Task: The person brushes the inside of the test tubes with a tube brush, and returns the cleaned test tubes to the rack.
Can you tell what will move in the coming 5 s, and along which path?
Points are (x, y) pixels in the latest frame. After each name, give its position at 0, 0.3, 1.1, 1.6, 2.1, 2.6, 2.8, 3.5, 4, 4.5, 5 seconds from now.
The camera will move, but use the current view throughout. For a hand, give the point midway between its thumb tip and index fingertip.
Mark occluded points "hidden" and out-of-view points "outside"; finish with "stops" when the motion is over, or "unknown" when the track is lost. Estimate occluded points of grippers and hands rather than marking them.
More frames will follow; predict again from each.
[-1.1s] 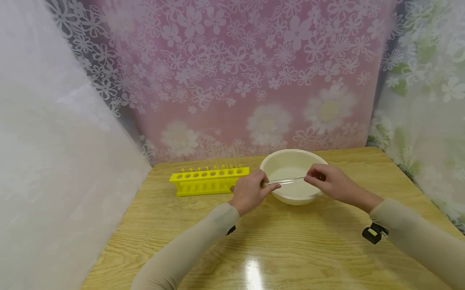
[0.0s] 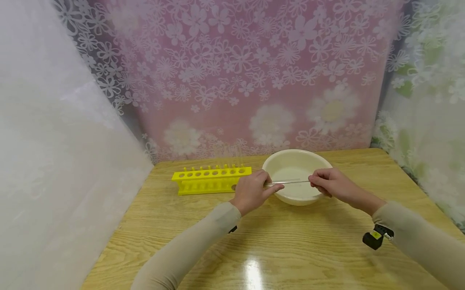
wire-handled tube brush: (274, 184) (273, 183) (274, 185) (275, 185) (274, 185) (273, 183) (273, 184) (272, 187) (276, 186) (295, 183) (309, 180)
left hand: (280, 187) (279, 186) (281, 188) (279, 188) (279, 189) (278, 187) (278, 187) (277, 190) (278, 191) (274, 188) (265, 188)
right hand: (315, 182) (312, 184) (315, 182) (316, 180) (314, 188) (310, 186) (312, 185) (311, 192) (314, 189) (333, 185) (349, 179)

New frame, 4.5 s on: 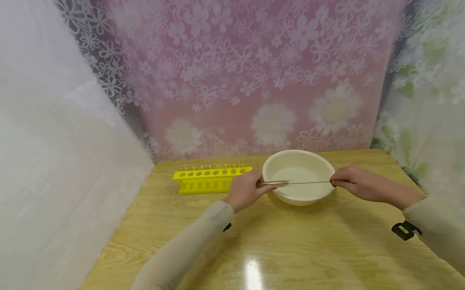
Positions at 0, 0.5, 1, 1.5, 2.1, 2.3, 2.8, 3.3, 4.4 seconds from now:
wire-handled tube brush: (296, 183) (310, 180) (312, 179) (290, 183) (272, 185) (274, 185) (282, 184) (306, 178) (302, 180)
left hand: (275, 188) (266, 188) (264, 188) (269, 188) (276, 188) (277, 188) (283, 189) (267, 186) (269, 187)
right hand: (334, 185) (350, 180) (353, 179) (327, 181) (308, 185) (312, 184) (321, 184) (347, 174) (342, 175)

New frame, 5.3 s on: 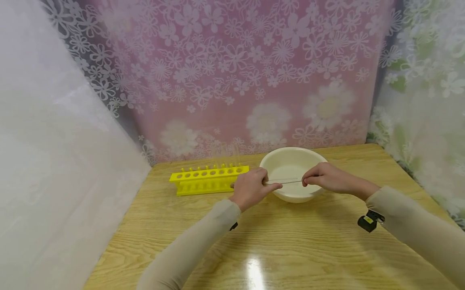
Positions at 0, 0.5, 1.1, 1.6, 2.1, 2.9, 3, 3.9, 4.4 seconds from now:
wire-handled tube brush: (270, 184) (270, 184) (293, 177) (302, 173) (282, 179) (269, 179) (275, 178) (322, 168) (332, 162)
clear glass test tube: (264, 183) (261, 184) (257, 181) (253, 181) (259, 181) (259, 181) (253, 181) (245, 180) (246, 177)
left hand: (278, 186) (275, 188) (265, 186) (263, 185) (271, 185) (269, 185) (263, 185) (255, 184) (257, 181)
right hand: (307, 181) (308, 180) (333, 170) (344, 165) (321, 173) (308, 175) (316, 172) (367, 159) (377, 158)

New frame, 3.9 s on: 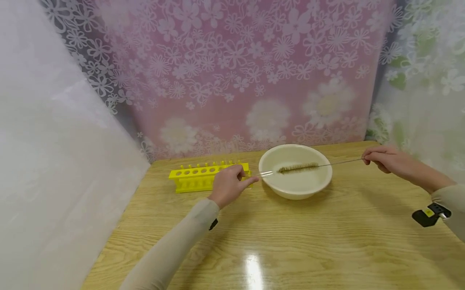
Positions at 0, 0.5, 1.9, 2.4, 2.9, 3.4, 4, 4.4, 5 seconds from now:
wire-handled tube brush: (322, 165) (331, 160) (327, 165) (327, 168) (327, 169) stops
clear glass test tube: (245, 177) (246, 174) (252, 170) (253, 169) (251, 171) (246, 165) (203, 154) (196, 151) (204, 157)
left hand: (255, 181) (257, 178) (263, 172) (263, 172) (263, 173) (256, 163) (212, 144) (204, 143) (213, 150)
right hand: (367, 157) (377, 156) (372, 160) (371, 161) (369, 162) (368, 162) stops

